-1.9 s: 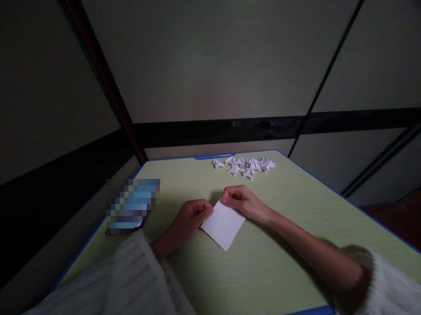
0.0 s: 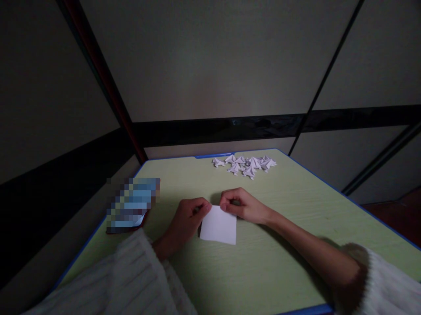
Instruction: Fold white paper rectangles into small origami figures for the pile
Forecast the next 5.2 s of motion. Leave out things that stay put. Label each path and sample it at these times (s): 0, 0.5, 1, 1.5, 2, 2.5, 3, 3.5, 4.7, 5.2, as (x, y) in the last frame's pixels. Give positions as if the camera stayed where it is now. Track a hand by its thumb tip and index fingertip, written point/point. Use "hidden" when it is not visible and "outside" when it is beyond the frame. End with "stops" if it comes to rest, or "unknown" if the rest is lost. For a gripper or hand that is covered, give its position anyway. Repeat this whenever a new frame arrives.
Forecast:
white square paper sheet: (219, 225) (214, 208) (221, 236) (235, 197) (214, 202) (211, 198) (213, 196) (212, 196) (210, 204) (213, 208)
left hand: (210, 205)/(207, 217) (201, 195)/(199, 206) (216, 212)/(209, 225) (206, 199)/(209, 208) (209, 198)/(207, 204) (208, 204)/(210, 205) (207, 194)/(211, 199) (212, 199)/(213, 197) (209, 203)/(211, 194) (212, 204)/(213, 212)
right hand: (221, 208)/(225, 213) (224, 189)/(227, 196) (215, 207)/(226, 216) (235, 178)/(240, 186) (227, 185)/(223, 186) (221, 198)/(220, 197) (221, 191)/(223, 192) (221, 190)/(225, 194) (224, 202)/(214, 203) (214, 209)/(215, 211)

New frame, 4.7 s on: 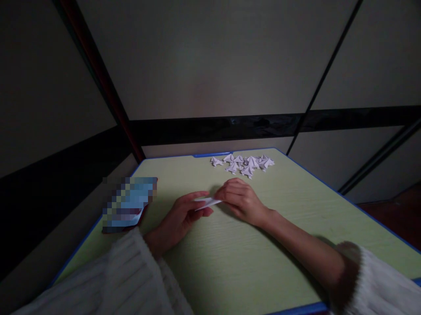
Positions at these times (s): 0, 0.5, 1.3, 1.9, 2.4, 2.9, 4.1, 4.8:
white square paper sheet: (208, 203) (210, 207) (211, 210) (209, 203) (212, 216) (217, 208) (224, 190) (212, 215)
left hand: (207, 203)/(209, 194) (210, 203)/(210, 211) (209, 202)/(209, 220) (208, 200)/(212, 214) (214, 205)/(213, 220) (206, 197)/(210, 202) (202, 202)/(208, 208) (207, 199)/(205, 211)
right hand: (221, 202)/(211, 202) (211, 208)/(212, 211) (211, 205)/(218, 215) (216, 191)/(220, 204) (215, 195)/(222, 206) (223, 189)/(230, 200) (232, 177)/(237, 188) (211, 203)/(214, 213)

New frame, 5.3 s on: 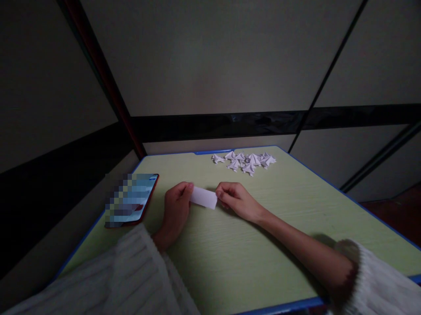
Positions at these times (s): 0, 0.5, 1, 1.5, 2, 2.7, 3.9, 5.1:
white square paper sheet: (203, 198) (210, 193) (214, 194) (217, 191) (214, 195) (211, 202) (211, 197) (213, 201)
left hand: (190, 184)/(189, 197) (198, 186)/(200, 194) (213, 202)/(213, 195) (215, 201)/(212, 194) (211, 197)/(210, 192) (208, 192)/(204, 190) (209, 191)/(208, 200) (205, 191)/(209, 197)
right hand: (219, 195)/(221, 201) (218, 191)/(222, 200) (220, 189)/(223, 196) (214, 198)/(218, 199) (217, 201)/(220, 196) (213, 201)/(215, 203) (220, 195)/(210, 189) (222, 201)/(210, 191)

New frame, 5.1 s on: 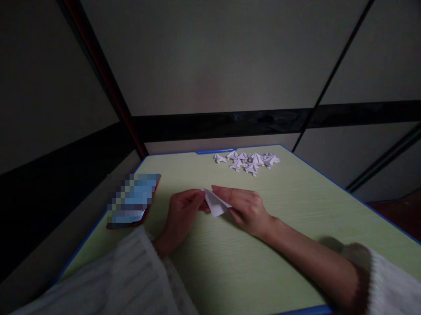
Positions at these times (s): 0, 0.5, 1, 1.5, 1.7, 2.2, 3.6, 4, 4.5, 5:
white square paper sheet: (215, 203) (209, 203) (206, 204) (206, 205) (206, 207) (213, 221) (217, 199) (215, 196) stops
left hand: (207, 193)/(211, 199) (204, 190)/(209, 195) (203, 192)/(208, 197) (203, 192)/(206, 197) (206, 192)/(209, 195) (211, 196)/(212, 206) (214, 202)/(211, 195) (213, 201)/(208, 188) stops
right hand: (224, 203)/(212, 192) (220, 208)/(206, 197) (216, 212)/(204, 204) (212, 213)/(204, 206) (211, 214)/(204, 206) (221, 195)/(217, 199) (219, 186)/(221, 190) (216, 197)/(214, 195) (216, 193)/(220, 195) (219, 192)/(225, 177)

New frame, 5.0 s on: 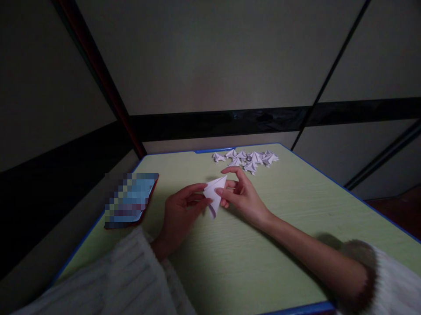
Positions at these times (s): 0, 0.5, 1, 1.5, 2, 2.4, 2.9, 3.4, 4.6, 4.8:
white square paper sheet: (214, 194) (216, 206) (217, 190) (217, 193) (217, 191) (216, 190) (214, 189) (209, 200) stops
left hand: (211, 200)/(207, 187) (217, 208)/(214, 195) (213, 199)/(212, 194) (211, 199)/(210, 204) (213, 199)/(213, 206) (218, 203)/(217, 208) (214, 196)/(215, 206) (210, 194)/(206, 187) (205, 190)/(205, 193) (205, 189)/(205, 193)
right hand: (217, 191)/(223, 176) (218, 200)/(226, 195) (220, 192)/(230, 189) (218, 200)/(226, 199) (219, 188)/(227, 194) (219, 190)/(226, 195) (217, 189)/(223, 194) (213, 196)/(218, 200) (215, 189)/(220, 195) (216, 187)/(220, 193)

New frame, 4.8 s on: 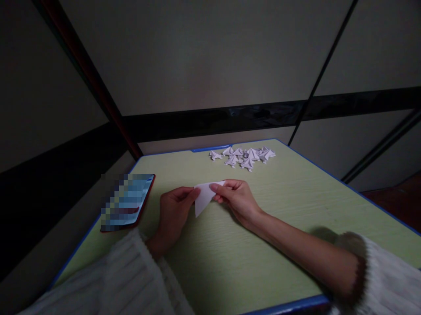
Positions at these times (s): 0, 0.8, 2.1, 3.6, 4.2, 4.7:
white square paper sheet: (205, 196) (204, 197) (206, 205) (206, 185) (206, 185) (222, 208)
left hand: (201, 188)/(201, 192) (201, 189)/(200, 192) (206, 196)/(204, 199) (197, 197)/(197, 189) (208, 197)/(208, 207) (217, 216)/(215, 226)
right hand: (211, 185)/(216, 191) (212, 188)/(211, 183) (213, 200)/(203, 195) (217, 194)/(214, 192) (215, 197)/(213, 195) (219, 177)/(225, 195)

